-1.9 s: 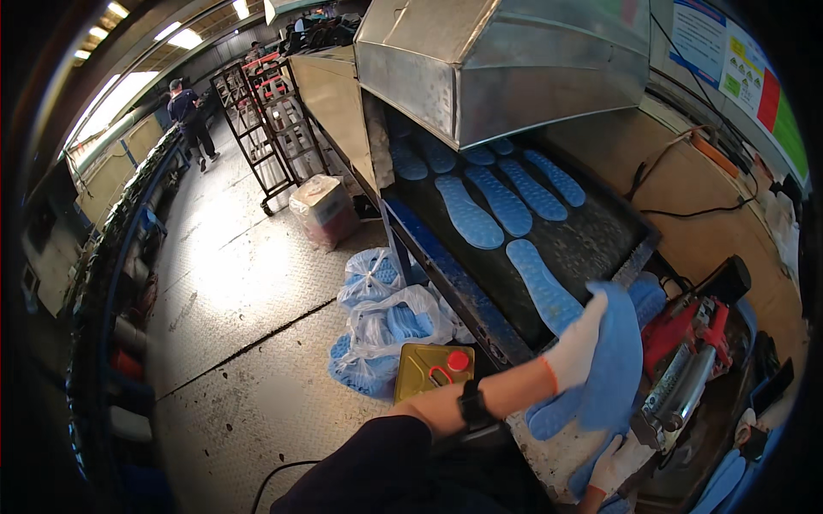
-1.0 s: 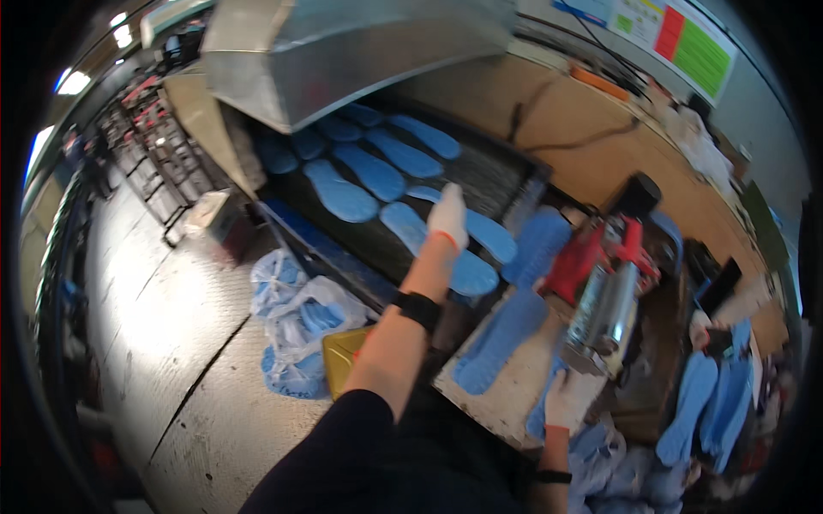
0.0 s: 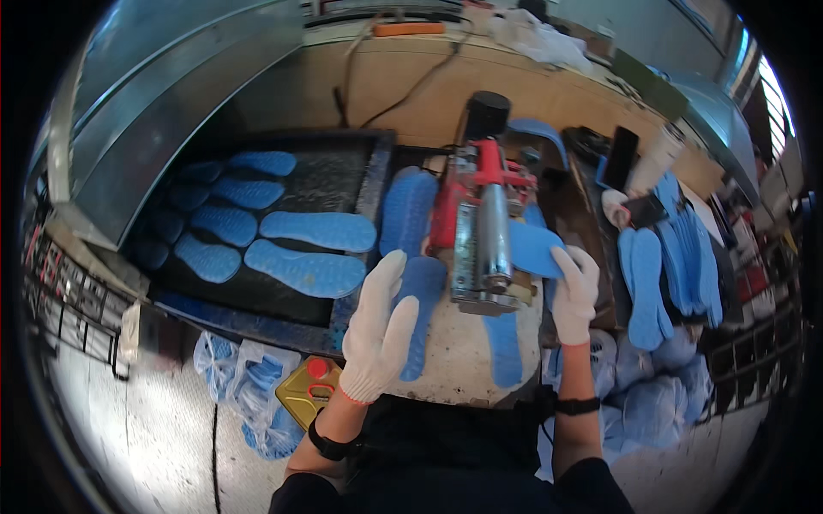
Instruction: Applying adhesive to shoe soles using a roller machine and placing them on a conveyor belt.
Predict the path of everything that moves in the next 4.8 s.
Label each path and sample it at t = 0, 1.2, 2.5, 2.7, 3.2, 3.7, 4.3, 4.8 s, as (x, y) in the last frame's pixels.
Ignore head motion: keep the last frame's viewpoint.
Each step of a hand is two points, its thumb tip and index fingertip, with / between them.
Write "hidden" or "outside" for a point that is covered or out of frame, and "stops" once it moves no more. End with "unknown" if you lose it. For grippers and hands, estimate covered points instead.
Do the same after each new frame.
blue shoe sole: (531, 248) (432, 334) (322, 187) stops
blue shoe sole: (503, 342) (502, 333) (532, 231) (511, 225) (492, 236) (436, 288) (348, 154) (330, 156)
left hand: (408, 299)/(395, 255) (368, 285)/(404, 285) (361, 168)/(360, 158) (424, 170)/(431, 152) (430, 207)/(441, 199) (405, 265)/(422, 272) (311, 143)/(336, 141) (368, 138)/(364, 142)
right hand: (564, 274)/(559, 250) (437, 309)/(450, 282) (568, 256)/(559, 231) (543, 250)/(536, 225) (533, 283)/(541, 266) (499, 301)/(509, 285) (499, 323)/(510, 304) (495, 310)/(501, 298)

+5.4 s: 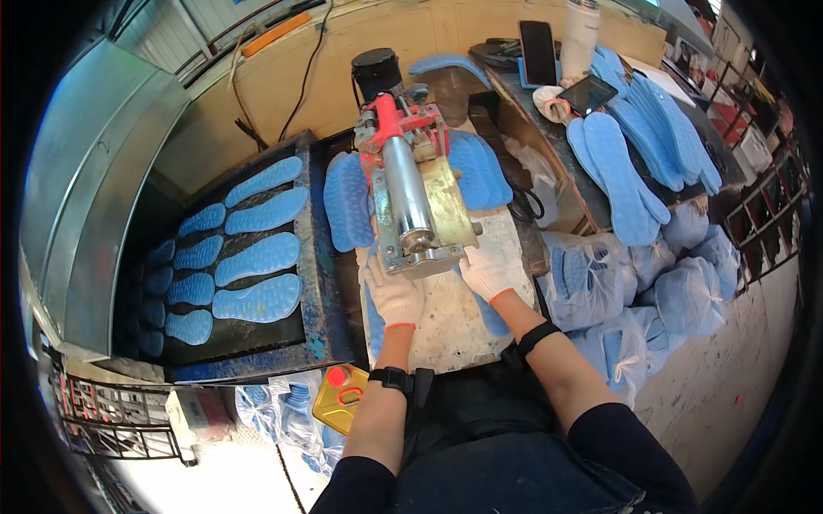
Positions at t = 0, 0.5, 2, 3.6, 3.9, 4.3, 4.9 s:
blue shoe sole: (489, 306) (490, 302) (518, 302) (546, 274) (553, 273) (503, 319) (434, 303)
blue shoe sole: (377, 315) (371, 324) hidden (365, 325) (365, 325) (376, 326) (411, 335)
left hand: (412, 271)/(391, 251) (396, 272)/(382, 262) (402, 276)/(385, 262) (390, 268)/(382, 271) (391, 267)/(383, 268) (388, 288)/(359, 276) (390, 310)/(383, 305)
right hand: (460, 253)/(463, 248) (461, 252)/(456, 244) (455, 282)/(443, 249) (509, 283)/(491, 251) (516, 286)/(503, 261) (481, 314)/(460, 295) (437, 330)/(415, 318)

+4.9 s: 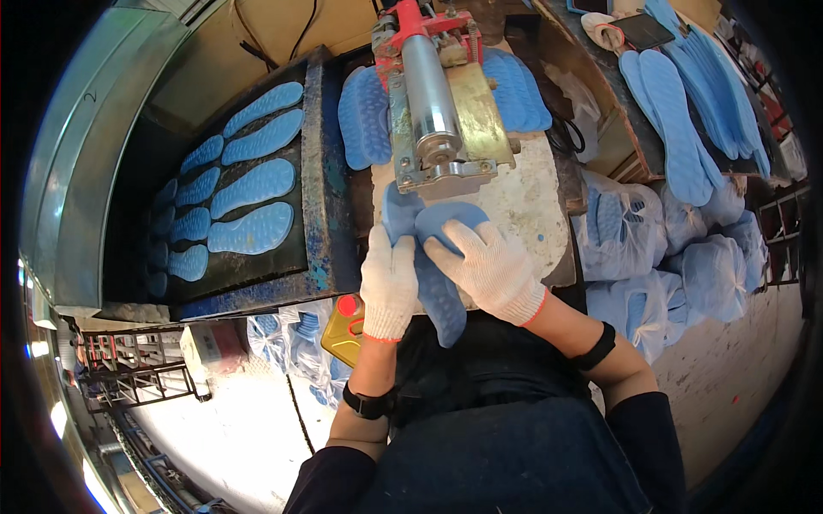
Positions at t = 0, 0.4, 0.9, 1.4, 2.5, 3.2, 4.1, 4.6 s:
blue shoe sole: (457, 231) (503, 261) (521, 259) (535, 210) (515, 219) (474, 100) (402, 189) (316, 179)
blue shoe sole: (427, 267) (418, 257) (429, 259) (429, 253) (429, 253) (429, 253) (429, 253) (433, 244)
left hand: (404, 236)/(397, 230) (392, 229)/(400, 208) (405, 225)/(411, 202) (381, 197)/(361, 172) (321, 214)/(322, 202) (291, 194)/(293, 144) (358, 174)/(404, 164) (275, 151)/(306, 148)
right hand: (457, 263)/(433, 247) (510, 260)/(490, 235) (525, 246)/(511, 218) (553, 178)/(539, 162) (525, 198)/(521, 173) (514, 122)/(491, 99) (490, 213)/(494, 193) (445, 256)/(459, 197)

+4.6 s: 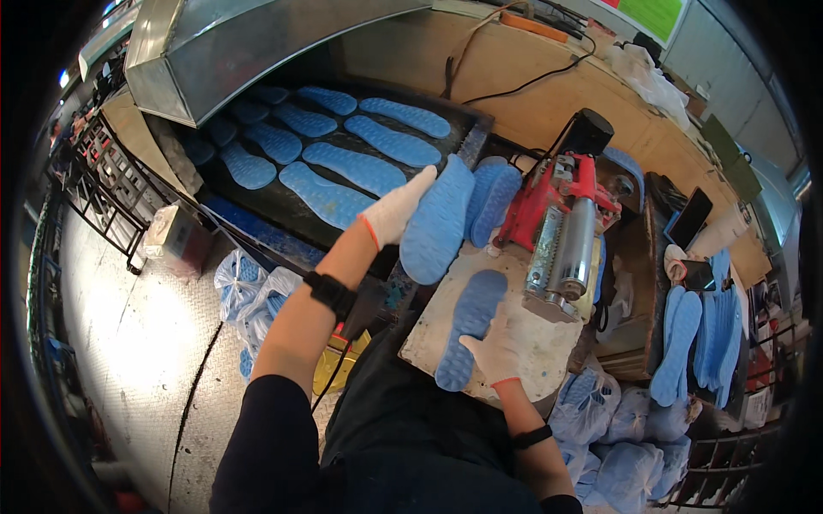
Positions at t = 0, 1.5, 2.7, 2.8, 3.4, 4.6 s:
blue shoe sole: (438, 220) (427, 195) (416, 207) stops
blue shoe sole: (469, 329) (536, 354) (593, 265) (591, 263) (507, 279) (470, 140)
left hand: (434, 173)/(445, 189) (422, 236)/(416, 212) (561, 201)/(564, 180) (561, 204)/(564, 183) (483, 253)/(496, 264) (450, 102)/(449, 122)
right hand: (462, 341)/(502, 307) (551, 345)/(551, 336) (624, 305)/(631, 287) (631, 315)/(636, 298) (534, 322)/(543, 312) (533, 338)/(542, 330)

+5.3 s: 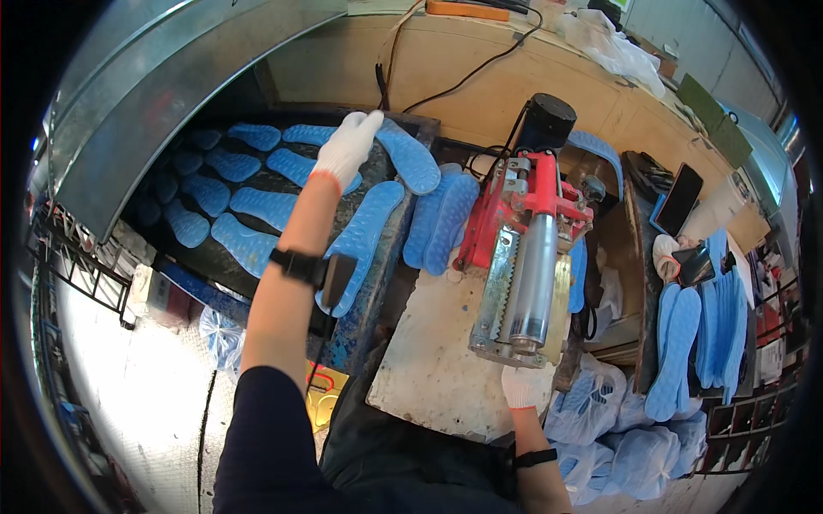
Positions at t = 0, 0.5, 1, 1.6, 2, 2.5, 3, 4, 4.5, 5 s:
blue shoe sole: (361, 242) (361, 242) (354, 232) (341, 230) (326, 237) stops
blue shoe sole: (406, 154) (406, 154) (406, 154) (406, 154) (406, 154) (395, 141) (387, 145) (389, 157) stops
left hand: (375, 118)/(367, 126) (355, 331)/(352, 305) (385, 272)/(377, 251) (406, 230)/(400, 216) (421, 217)/(414, 206) (456, 172)/(438, 157) (457, 158)/(438, 149) (450, 212)/(440, 197) (438, 206)/(419, 199) (446, 266)/(442, 263)

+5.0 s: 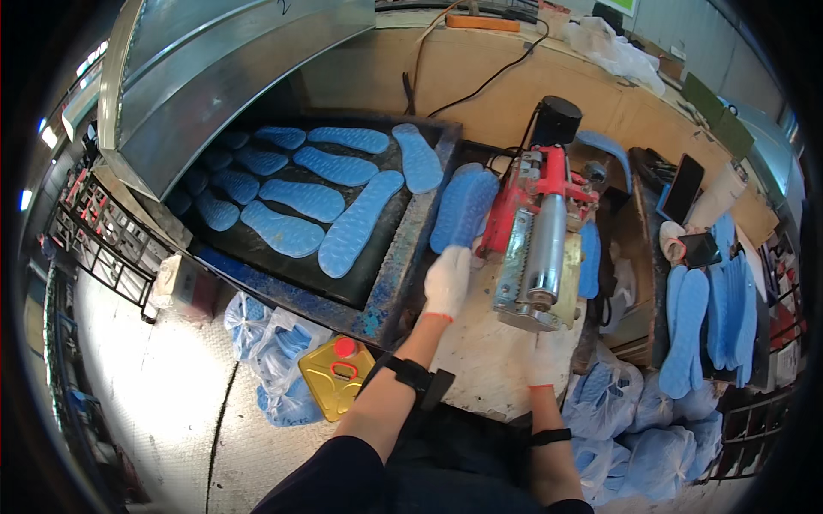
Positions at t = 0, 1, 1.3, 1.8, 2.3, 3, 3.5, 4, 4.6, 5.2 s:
stack of blue shoe soles: (291, 344) (291, 344) (291, 344) (291, 344) (290, 344) (255, 359) (202, 389) (269, 407) (281, 404) (274, 402)
left hand: (469, 252)/(465, 252) (388, 378)/(391, 367) (276, 385)/(274, 386) (310, 339)/(298, 348) (325, 348)/(304, 339) (257, 379)/(257, 373) (313, 441)/(242, 407) (266, 392)/(280, 364) (275, 382)/(306, 359) (273, 376)/(311, 349)
right hand: (533, 331)/(537, 332) (537, 323)/(540, 313) (457, 343)/(454, 340) (336, 297)/(347, 300) (337, 303)/(355, 307) (335, 304)/(333, 301) (274, 406)/(271, 338) (334, 440)/(327, 345) (362, 402)/(338, 362) (346, 428)/(346, 402)

